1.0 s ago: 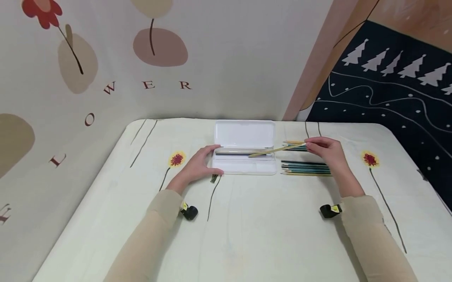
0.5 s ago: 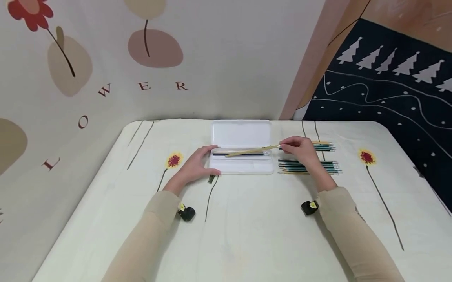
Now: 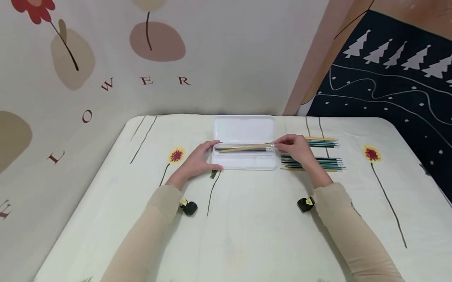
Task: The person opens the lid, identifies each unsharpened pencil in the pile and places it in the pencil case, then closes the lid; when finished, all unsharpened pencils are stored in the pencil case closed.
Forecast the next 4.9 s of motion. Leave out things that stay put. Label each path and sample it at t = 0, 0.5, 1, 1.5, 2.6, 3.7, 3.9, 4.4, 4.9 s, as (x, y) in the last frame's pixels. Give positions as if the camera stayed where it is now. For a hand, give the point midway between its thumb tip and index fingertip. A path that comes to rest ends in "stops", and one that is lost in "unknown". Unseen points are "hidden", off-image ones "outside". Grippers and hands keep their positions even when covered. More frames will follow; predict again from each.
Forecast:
right hand: (270, 143) (267, 143) (269, 139) (277, 135) (328, 136) (335, 147) (335, 148) (334, 146) (342, 138)

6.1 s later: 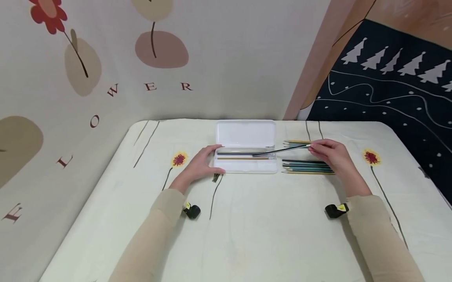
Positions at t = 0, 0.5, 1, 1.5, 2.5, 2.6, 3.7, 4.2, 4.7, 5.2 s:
dark green unsharpened pencil: (281, 150) (257, 150) (246, 156) stops
right hand: (306, 142) (281, 144) (268, 148) (279, 146) (316, 147) (319, 147) (334, 157) (332, 162) (333, 158) (336, 150)

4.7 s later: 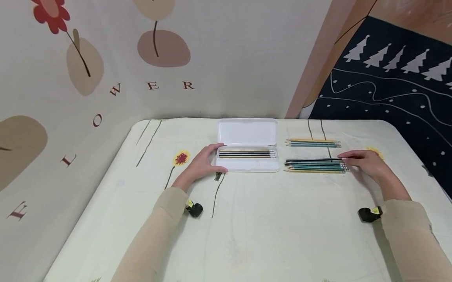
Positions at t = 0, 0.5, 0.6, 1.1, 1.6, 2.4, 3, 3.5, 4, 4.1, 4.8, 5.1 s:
dark striped unsharpened pencil: (314, 160) (314, 153) (313, 152) (299, 147) (276, 150) (247, 154) stops
right hand: (335, 157) (338, 148) (338, 146) (322, 138) (298, 140) (269, 149) (272, 149) (278, 147) (290, 146) (293, 146) (321, 148) (330, 152)

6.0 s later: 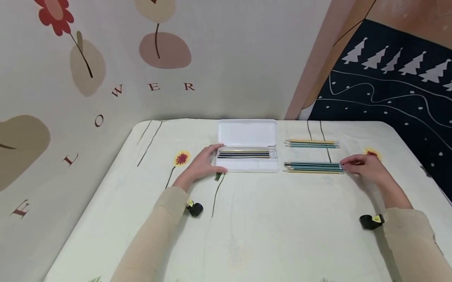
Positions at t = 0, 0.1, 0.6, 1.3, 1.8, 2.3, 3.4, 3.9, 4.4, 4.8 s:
dark blue-green unsharpened pencil: (314, 164) (313, 164) (313, 164) (313, 155) (304, 150) (291, 148) (259, 151) (247, 153) stops
teal sharpened pencil: (314, 163) (313, 163) (310, 152) (315, 150) stops
right hand: (337, 164) (336, 165) (336, 165) (336, 151) (329, 143) (314, 139) (281, 144) (271, 148) (272, 133) (273, 127)

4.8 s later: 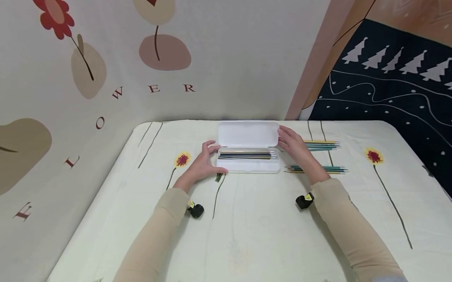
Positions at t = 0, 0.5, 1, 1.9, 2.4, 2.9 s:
white pencil case with hinged lid: (249, 147) (248, 154) (248, 158) stops
right hand: (274, 127) (273, 135) (270, 148) (270, 155) stops

